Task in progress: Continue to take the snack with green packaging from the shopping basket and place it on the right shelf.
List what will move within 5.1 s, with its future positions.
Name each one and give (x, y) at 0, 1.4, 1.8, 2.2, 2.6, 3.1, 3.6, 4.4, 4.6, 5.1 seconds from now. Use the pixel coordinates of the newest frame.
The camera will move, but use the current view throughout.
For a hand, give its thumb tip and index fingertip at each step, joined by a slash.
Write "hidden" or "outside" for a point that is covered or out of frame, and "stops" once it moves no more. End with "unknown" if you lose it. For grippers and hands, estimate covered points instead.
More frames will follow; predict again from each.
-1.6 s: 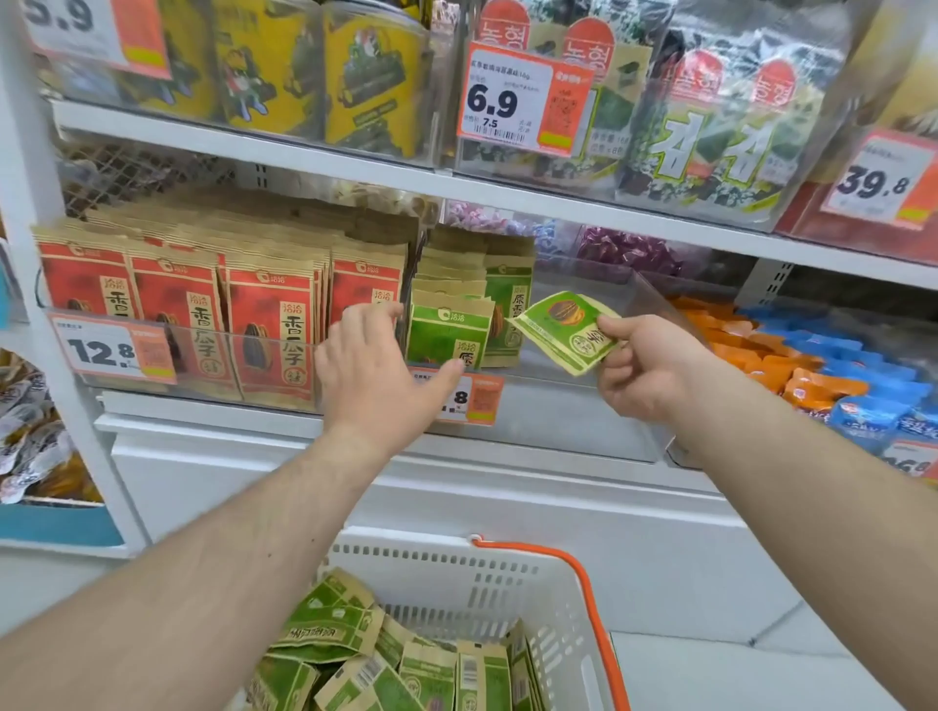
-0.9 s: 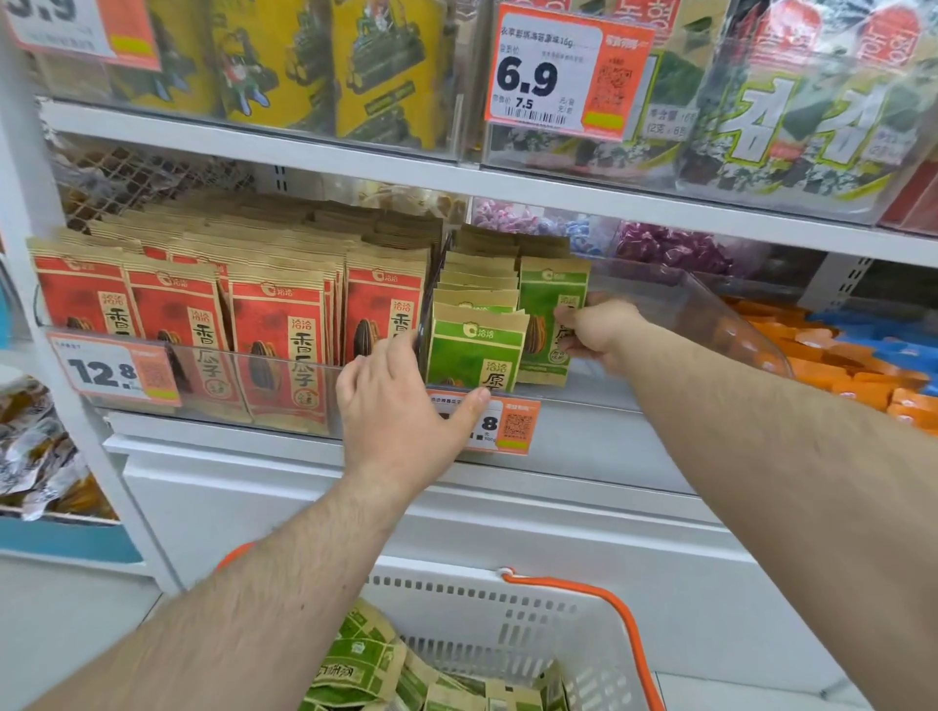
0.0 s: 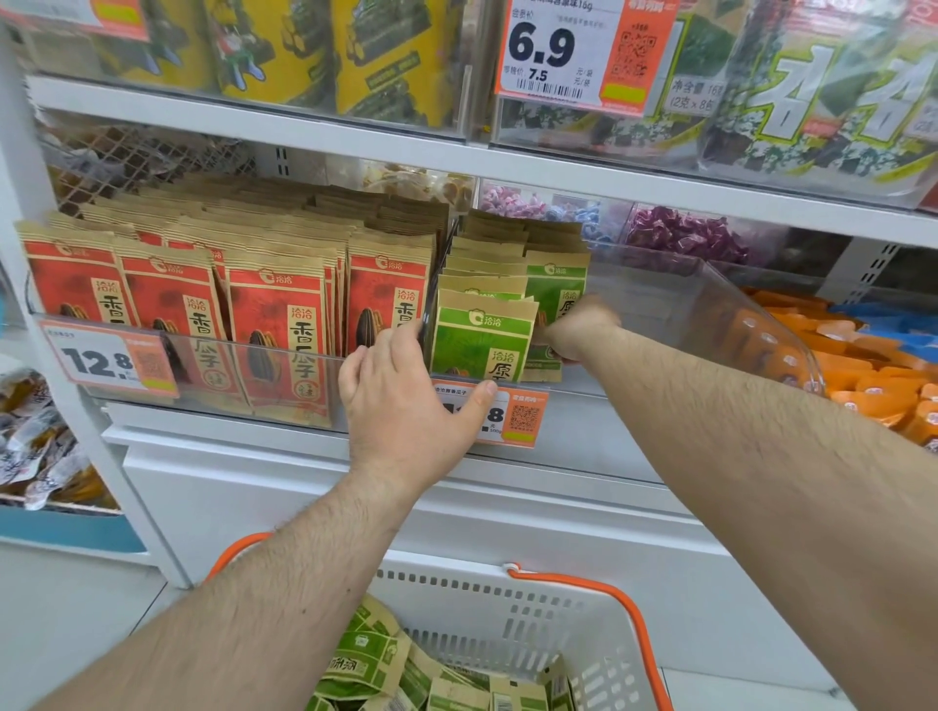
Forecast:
right hand: (519, 334)/(546, 329) (519, 340)/(557, 330) (523, 344)/(554, 336) (521, 344)/(550, 337) (517, 345)/(544, 333) (520, 355)/(548, 344) (525, 367)/(557, 357) (524, 336)/(553, 330) (509, 333)/(549, 326) (507, 333)/(553, 315)

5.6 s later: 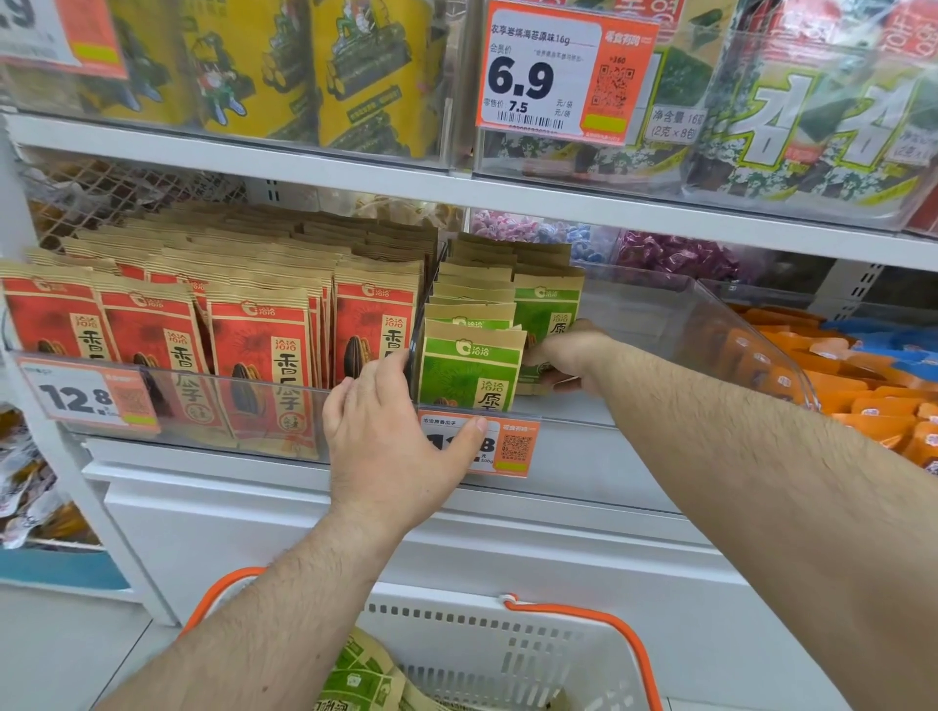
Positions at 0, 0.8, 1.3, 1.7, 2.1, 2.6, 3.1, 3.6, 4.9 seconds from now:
green sunflower seed packet: hidden hidden outside outside outside outside (483, 706) (672, 327) (546, 343)
left hand: (479, 413)/(405, 348) (479, 411)/(402, 346) (405, 602)/(388, 504) (367, 707)/(368, 605) outside/(361, 686) outside (496, 672)/(494, 632) (472, 416)/(408, 347) (459, 427)/(401, 345)
right hand: (517, 362)/(531, 347) (536, 364)/(556, 359) (479, 560)/(480, 539) outside outside (423, 697)/(415, 556) (513, 564)/(507, 574) (658, 313)/(659, 286) (527, 348)/(558, 358)

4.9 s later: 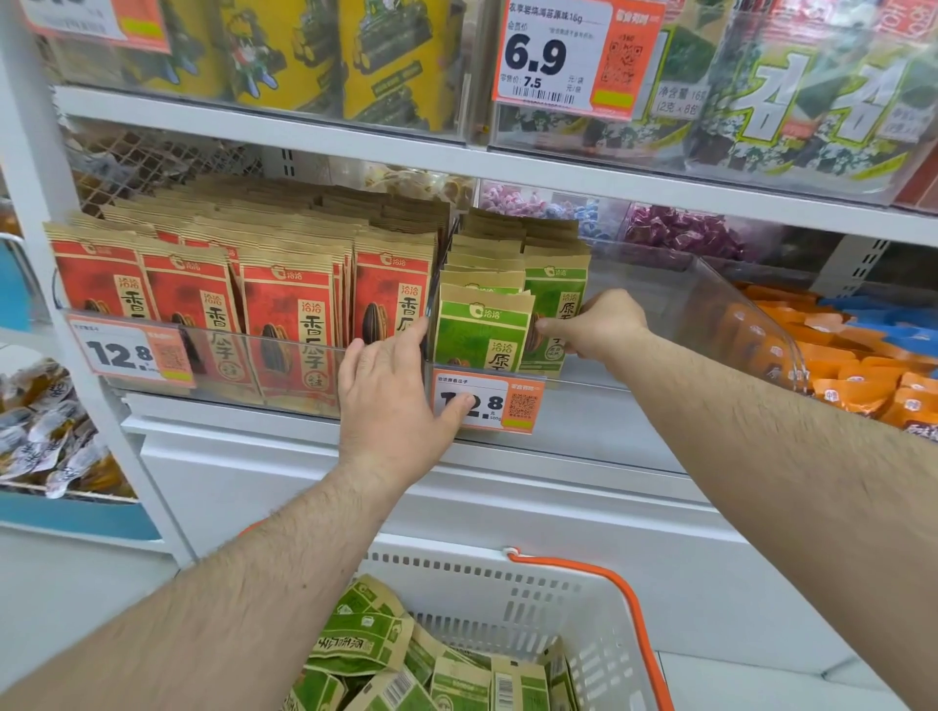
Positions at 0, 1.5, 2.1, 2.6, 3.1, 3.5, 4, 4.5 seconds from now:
green sunflower seed packet: (393, 696) outside (397, 579) (494, 497) (634, 290) (562, 313) (558, 321) (555, 317)
left hand: (470, 387)/(417, 310) (353, 674)/(380, 590) (411, 618)/(416, 592) (472, 494)/(465, 485) (474, 383)/(422, 320) (463, 380)/(414, 321) stops
right hand: (534, 318)/(564, 329) outside (498, 430)/(464, 519) (515, 473)/(515, 483) (640, 297)/(639, 287) (567, 316)/(571, 318) (551, 320)/(565, 332) (550, 320)/(564, 328)

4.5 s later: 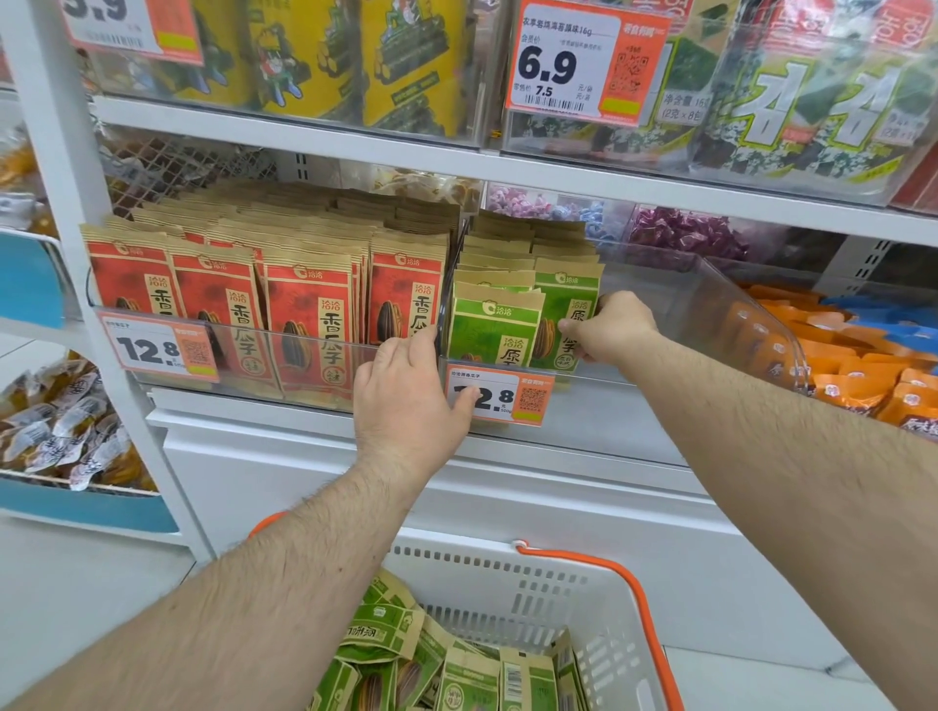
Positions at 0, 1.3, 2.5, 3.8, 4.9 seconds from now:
green sunflower seed packet: (378, 632) (378, 632) (424, 564) (616, 292) (569, 329)
left hand: (473, 376)/(427, 319) (380, 538)/(376, 495) (380, 599)/(381, 569) (472, 369)/(435, 338) (467, 366)/(431, 336)
right hand: (558, 318)/(571, 326) (433, 577)/(429, 565) (396, 490)/(413, 507) (633, 302)/(645, 293) (563, 338)/(589, 338)

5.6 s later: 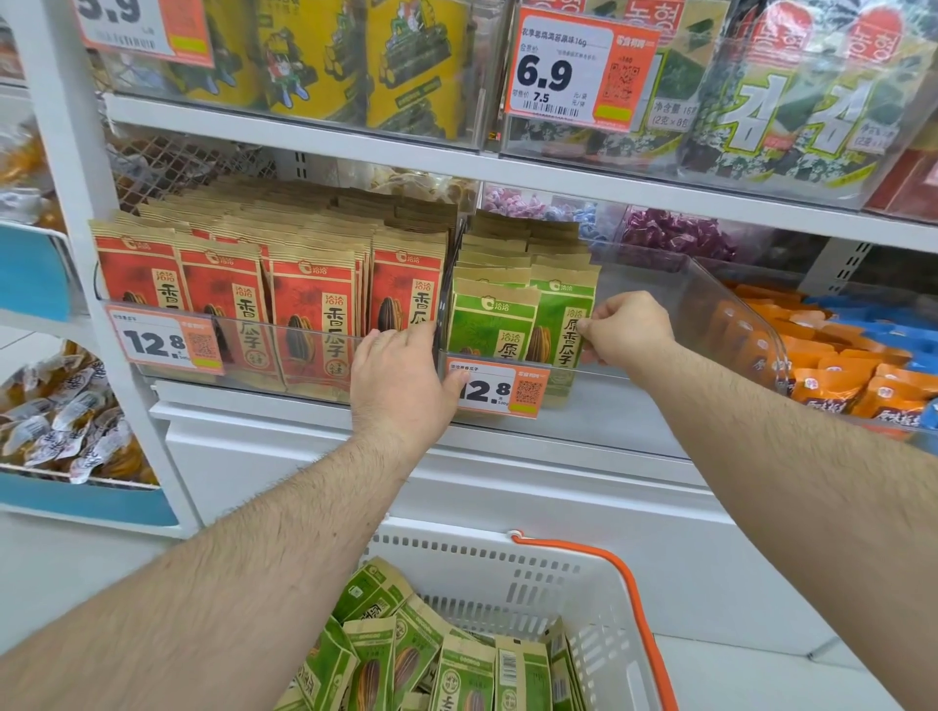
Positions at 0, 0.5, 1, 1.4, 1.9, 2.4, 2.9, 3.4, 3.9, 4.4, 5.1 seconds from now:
green sunflower seed packet: (325, 666) (325, 666) (325, 666) (325, 666) (312, 666) (352, 613) (454, 560) (534, 471) (626, 276) (564, 331) (563, 332)
left hand: (466, 357)/(431, 331) (466, 360)/(432, 331) (470, 364)/(438, 333) (385, 478)/(387, 418) (322, 571)/(316, 534) (328, 585)/(340, 526) (428, 593)/(437, 553) (520, 495)/(518, 460) (461, 357)/(431, 326) stops
right hand: (580, 320)/(587, 329) (577, 319)/(588, 328) (591, 315)/(610, 307) (433, 496)/(432, 496) (334, 670)/(351, 676) (376, 531)/(369, 545) (450, 457)/(460, 432) (557, 443)/(550, 442) (639, 271)/(637, 260) (574, 322)/(573, 327) (569, 328)/(595, 338)

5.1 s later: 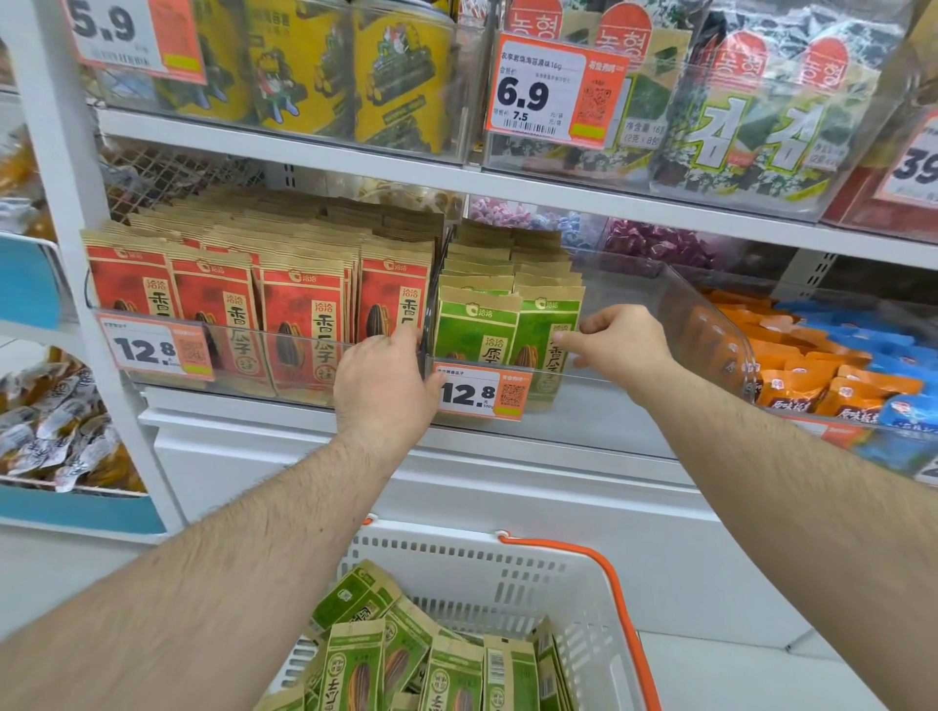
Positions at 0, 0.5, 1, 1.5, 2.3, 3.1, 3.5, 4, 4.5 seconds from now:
green sunflower seed packet: outside outside outside outside (412, 553) (651, 281) (560, 329) (552, 349) (553, 355)
left hand: (442, 364)/(414, 335) (420, 398)/(417, 348) (340, 582)/(348, 538) (334, 604)/(343, 557) (404, 575)/(414, 545) (465, 368)/(414, 334) (439, 368)/(412, 340) stops
right hand: (551, 334)/(576, 343) (457, 475)/(458, 462) outside outside (444, 438)/(461, 401) (686, 269)/(675, 261) (585, 315)/(572, 307) (573, 331)/(570, 336) (568, 339)/(579, 348)

